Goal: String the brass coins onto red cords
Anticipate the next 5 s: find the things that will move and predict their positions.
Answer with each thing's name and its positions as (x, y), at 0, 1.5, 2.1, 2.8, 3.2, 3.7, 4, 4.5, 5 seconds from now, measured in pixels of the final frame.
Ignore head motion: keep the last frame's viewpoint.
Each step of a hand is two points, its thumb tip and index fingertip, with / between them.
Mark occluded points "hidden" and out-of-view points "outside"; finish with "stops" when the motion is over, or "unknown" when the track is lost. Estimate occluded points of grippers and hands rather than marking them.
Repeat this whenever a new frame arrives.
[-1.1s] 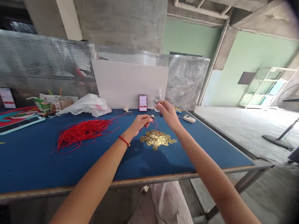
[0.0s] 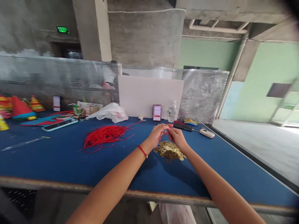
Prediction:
single red cord: (168, 131) (162, 135) (163, 132) (160, 136) (160, 135) (166, 129) (167, 132) stops
left hand: (168, 127)/(169, 128) (164, 128)/(164, 128) (162, 126)/(162, 127) (162, 127)/(162, 128) (161, 126)/(161, 127) (165, 128)/(166, 130) (166, 130)/(167, 132) (166, 132)/(166, 135) (166, 133)/(165, 136)
right hand: (167, 128)/(167, 136) (163, 139)/(157, 135) (163, 135)/(162, 133) (162, 142)/(156, 141) (160, 138)/(157, 139) (168, 128)/(166, 132) (168, 129)/(167, 134) (167, 130)/(165, 130) (167, 130)/(166, 132)

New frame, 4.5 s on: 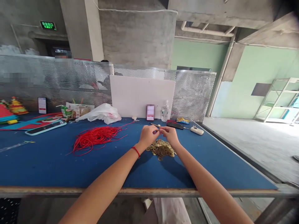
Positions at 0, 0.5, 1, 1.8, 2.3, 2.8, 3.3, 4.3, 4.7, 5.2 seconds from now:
left hand: (159, 131)/(159, 134) (159, 132)/(158, 135) (156, 125)/(157, 126) (157, 126)/(155, 128) (160, 130)/(158, 133) (156, 128)/(156, 130) (155, 127)/(155, 129) (159, 132)/(158, 132) (160, 135)/(158, 134) (158, 133)/(156, 134)
right hand: (159, 129)/(158, 129) (159, 129)/(159, 131) (170, 125)/(169, 125) (166, 123)/(167, 129) (159, 131)/(157, 130) (163, 128)/(163, 127) (166, 126)/(165, 124) (161, 133)/(159, 131) (160, 135)/(159, 135) (158, 135)/(160, 133)

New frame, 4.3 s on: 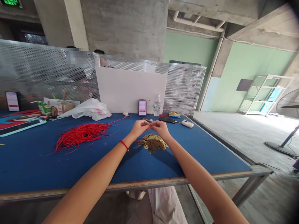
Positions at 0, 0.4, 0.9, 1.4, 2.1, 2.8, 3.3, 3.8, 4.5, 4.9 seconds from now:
single red cord: (150, 128) (149, 129) (148, 129) (147, 130) (147, 130) (143, 133) (146, 132) stops
left hand: (150, 127)/(150, 127) (151, 129)/(150, 129) (149, 127)/(147, 129) (148, 127)/(146, 128) (148, 127)/(145, 128) (138, 124)/(138, 123) (126, 124)/(126, 121) (124, 122)/(123, 120) (120, 116)/(121, 113) (137, 117)/(139, 117)
right hand: (152, 127)/(150, 126) (151, 129)/(150, 130) (149, 130)/(151, 127) (148, 130)/(149, 129) (147, 130)/(150, 130) (164, 119)/(165, 120) (173, 121)/(173, 120) unknown

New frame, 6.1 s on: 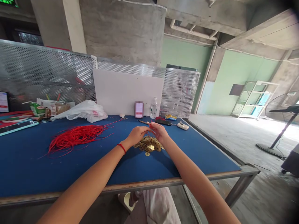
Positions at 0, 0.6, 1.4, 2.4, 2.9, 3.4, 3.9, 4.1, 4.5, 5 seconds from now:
single red cord: (150, 130) (151, 131) (150, 128) (153, 126) (143, 134) (145, 136) (144, 137) (144, 136) (144, 131) (145, 132)
left hand: (147, 132)/(152, 133) (147, 133)/(153, 135) (155, 127)/(156, 124) (143, 125)/(143, 129) (146, 130)/(144, 135) (148, 133)/(147, 136) (147, 134)/(145, 136) (146, 134)/(144, 136) (146, 130)/(144, 132) (146, 130)/(144, 132)
right hand: (151, 124)/(151, 123) (151, 124)/(152, 124) (147, 123)/(148, 119) (173, 120)/(174, 118) (143, 128)/(142, 133) (145, 132)/(145, 132) (147, 134)/(144, 135) (148, 134)/(145, 135) (149, 128)/(148, 129) (150, 131)/(148, 130)

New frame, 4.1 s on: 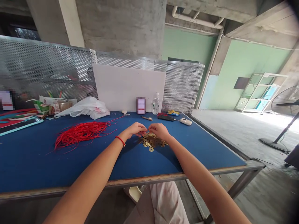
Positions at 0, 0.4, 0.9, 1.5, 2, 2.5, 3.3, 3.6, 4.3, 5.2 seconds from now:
single red cord: (147, 132) (147, 127) (147, 128) (147, 132) (148, 133) (149, 128) (150, 129) (153, 127) (150, 126) (150, 127)
left hand: (149, 130)/(147, 132) (148, 126)/(147, 128) (148, 126)/(147, 128) (149, 129)/(147, 131) (149, 130)/(148, 132) (148, 126)/(147, 128) (151, 128)/(150, 130) (153, 125)/(151, 127) stops
right hand: (151, 130)/(148, 131) (151, 124)/(151, 125) (152, 127)/(151, 126) (150, 131)/(148, 130) (152, 129)/(150, 129) (152, 128)/(152, 127) (153, 121)/(150, 120) (151, 121)/(150, 123) (150, 122)/(149, 123) (151, 124)/(150, 125)

